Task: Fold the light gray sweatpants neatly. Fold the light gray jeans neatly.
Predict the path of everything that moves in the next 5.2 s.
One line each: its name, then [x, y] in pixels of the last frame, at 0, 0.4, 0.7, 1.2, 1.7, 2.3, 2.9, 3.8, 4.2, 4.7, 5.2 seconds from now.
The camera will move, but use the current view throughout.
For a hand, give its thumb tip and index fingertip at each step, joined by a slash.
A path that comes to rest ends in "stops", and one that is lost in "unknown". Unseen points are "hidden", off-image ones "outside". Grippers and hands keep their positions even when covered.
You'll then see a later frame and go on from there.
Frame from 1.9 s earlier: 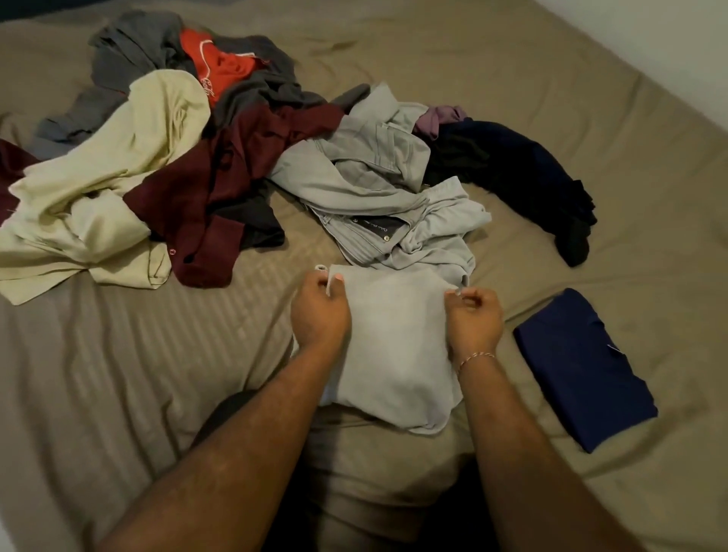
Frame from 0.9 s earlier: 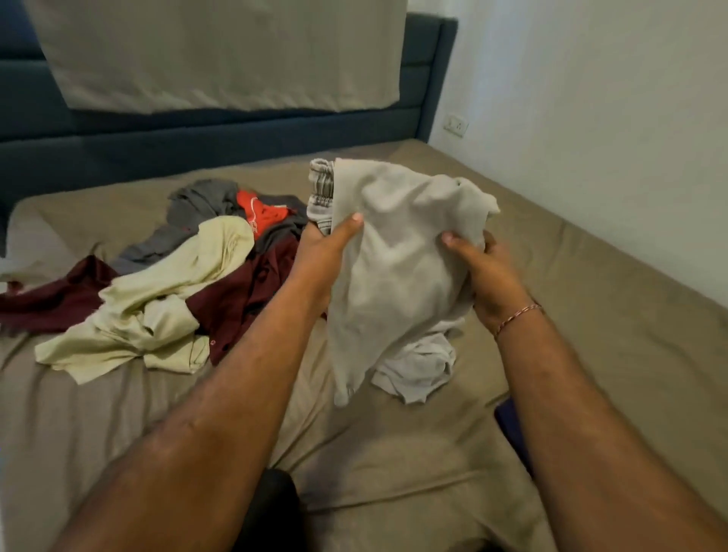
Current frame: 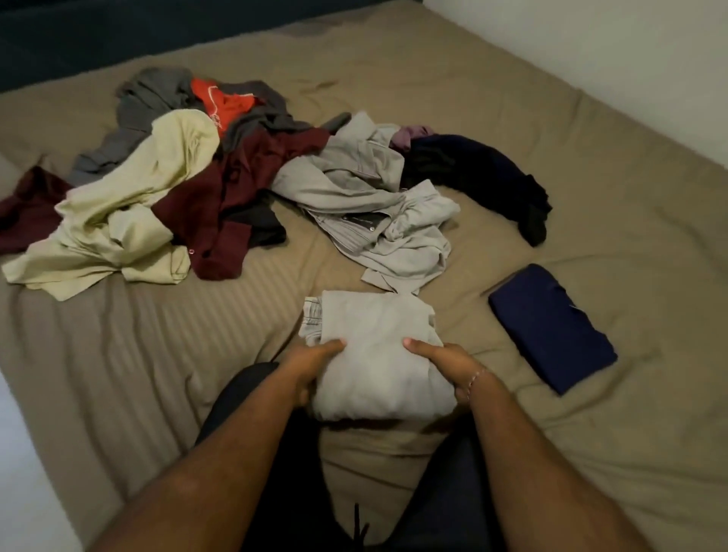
light gray sweatpants: [379, 355] [510, 344] outside [674, 471] [639, 418] [639, 418] [639, 418] [639, 418] [639, 418] hidden hidden
light gray jeans: [341, 184] [341, 184] [341, 184] [341, 184] [341, 184] [345, 188] [335, 199] [278, 284] [301, 283] [298, 171] outside
left hand: [347, 348]/[335, 343] [498, 315]/[486, 308] outside/[701, 363] [560, 364]/[544, 329] [384, 284]/[368, 257] [332, 232]/[333, 237] [334, 256]/[340, 230] [202, 239]/[225, 230] [222, 259]/[257, 215] [155, 53]/[166, 69] unknown
right hand: [402, 345]/[409, 353] [564, 353]/[546, 349] outside [658, 485]/[727, 486] [424, 309]/[443, 280] [369, 270]/[384, 248] [370, 266]/[369, 236] [300, 272]/[255, 231] [279, 226]/[277, 234] [448, 63]/[440, 8] unknown

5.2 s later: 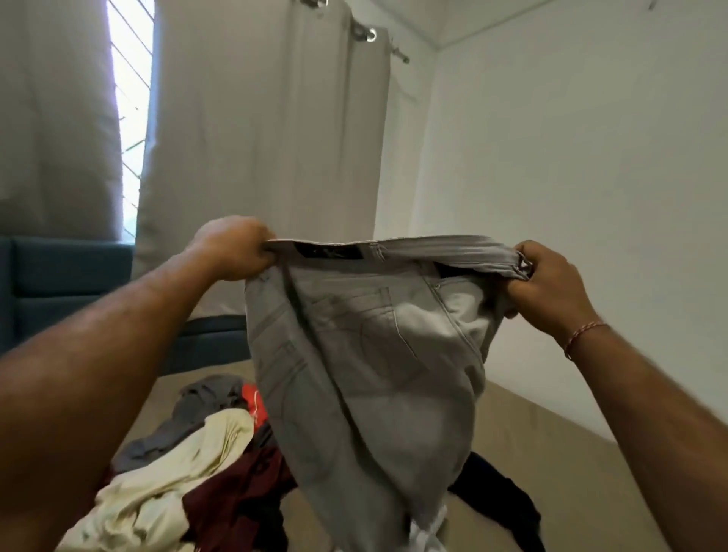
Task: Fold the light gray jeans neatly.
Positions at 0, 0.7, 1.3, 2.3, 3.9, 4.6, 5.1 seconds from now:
light gray jeans: [375, 376] [357, 337] [340, 336] [359, 382] [359, 332] [374, 358] [384, 376]
left hand: [272, 256]/[263, 261] [267, 179]/[257, 176] [233, 239]/[229, 245] [197, 285]/[186, 294] [178, 163]/[173, 143] unknown
right hand: [517, 287]/[507, 276] [487, 274]/[498, 278] [518, 195]/[502, 206] [493, 219]/[477, 222] [531, 214]/[546, 197] unknown

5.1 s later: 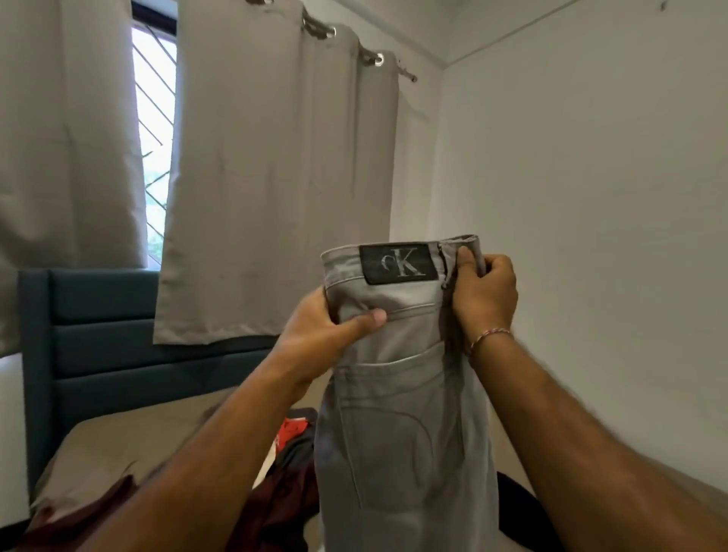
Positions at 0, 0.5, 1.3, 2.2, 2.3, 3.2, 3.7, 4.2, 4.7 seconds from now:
light gray jeans: [404, 404] [373, 444] [426, 274] outside outside outside outside outside outside
left hand: [377, 306]/[371, 294] [350, 348]/[343, 357] [371, 274]/[380, 262] outside outside outside outside outside outside
right hand: [464, 244]/[467, 263] [432, 379]/[426, 383] [478, 282]/[481, 269] outside outside outside outside outside outside

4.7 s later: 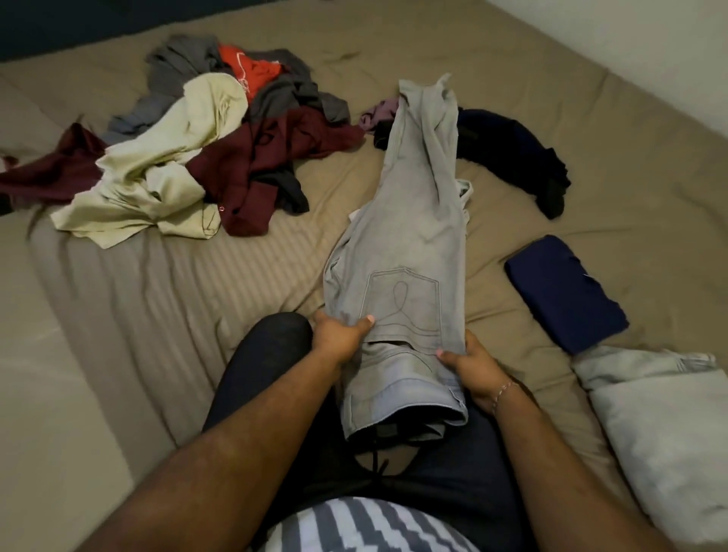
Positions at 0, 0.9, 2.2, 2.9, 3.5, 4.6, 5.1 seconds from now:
light gray jeans: [404, 262] [404, 254] [400, 285] [406, 270] [407, 264] [415, 295] [414, 277]
left hand: [374, 315]/[337, 314] [318, 284]/[331, 275] [362, 322]/[334, 323] [407, 312]/[403, 268] [387, 239]/[381, 225] [346, 343]/[380, 300] unknown
right hand: [436, 354]/[444, 331] [458, 313]/[445, 311] [447, 374]/[458, 375] [441, 249]/[442, 252] [456, 257]/[460, 256] [469, 343]/[471, 325] unknown

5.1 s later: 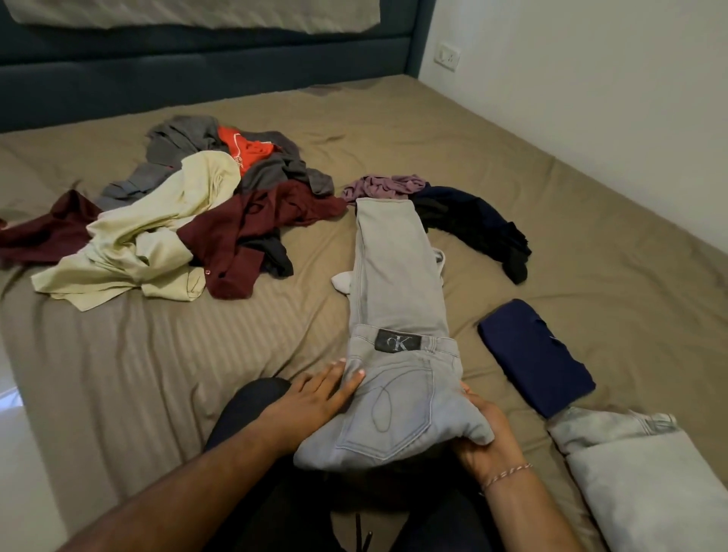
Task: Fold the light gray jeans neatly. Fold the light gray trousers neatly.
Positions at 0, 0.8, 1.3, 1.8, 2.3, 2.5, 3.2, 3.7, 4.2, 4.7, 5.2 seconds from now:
light gray jeans: [394, 343] [392, 313] [382, 300] [376, 322] [389, 313] [385, 293] [385, 305] [406, 341] outside [641, 464] [641, 464]

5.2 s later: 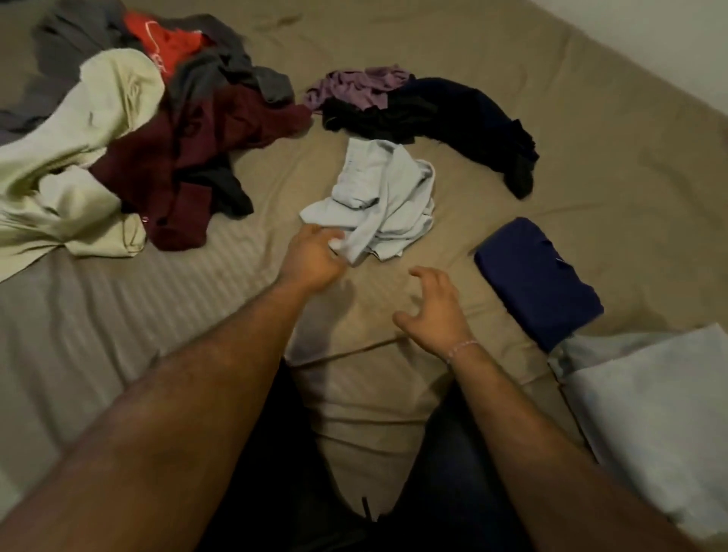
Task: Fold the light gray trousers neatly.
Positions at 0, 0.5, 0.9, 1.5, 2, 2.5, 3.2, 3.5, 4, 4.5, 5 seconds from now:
light gray drawstring trousers: [375, 199] [382, 236] [369, 300] [362, 245] [310, 178] [292, 111] outside [273, 57] [289, 92] [332, 53] outside
left hand: [351, 257]/[344, 240] [369, 317]/[379, 318] [319, 289]/[298, 256] [320, 224]/[328, 165] outside unknown
right hand: [396, 316]/[411, 273] [350, 238]/[361, 192] [350, 262]/[342, 241] [379, 132]/[362, 105] outside unknown

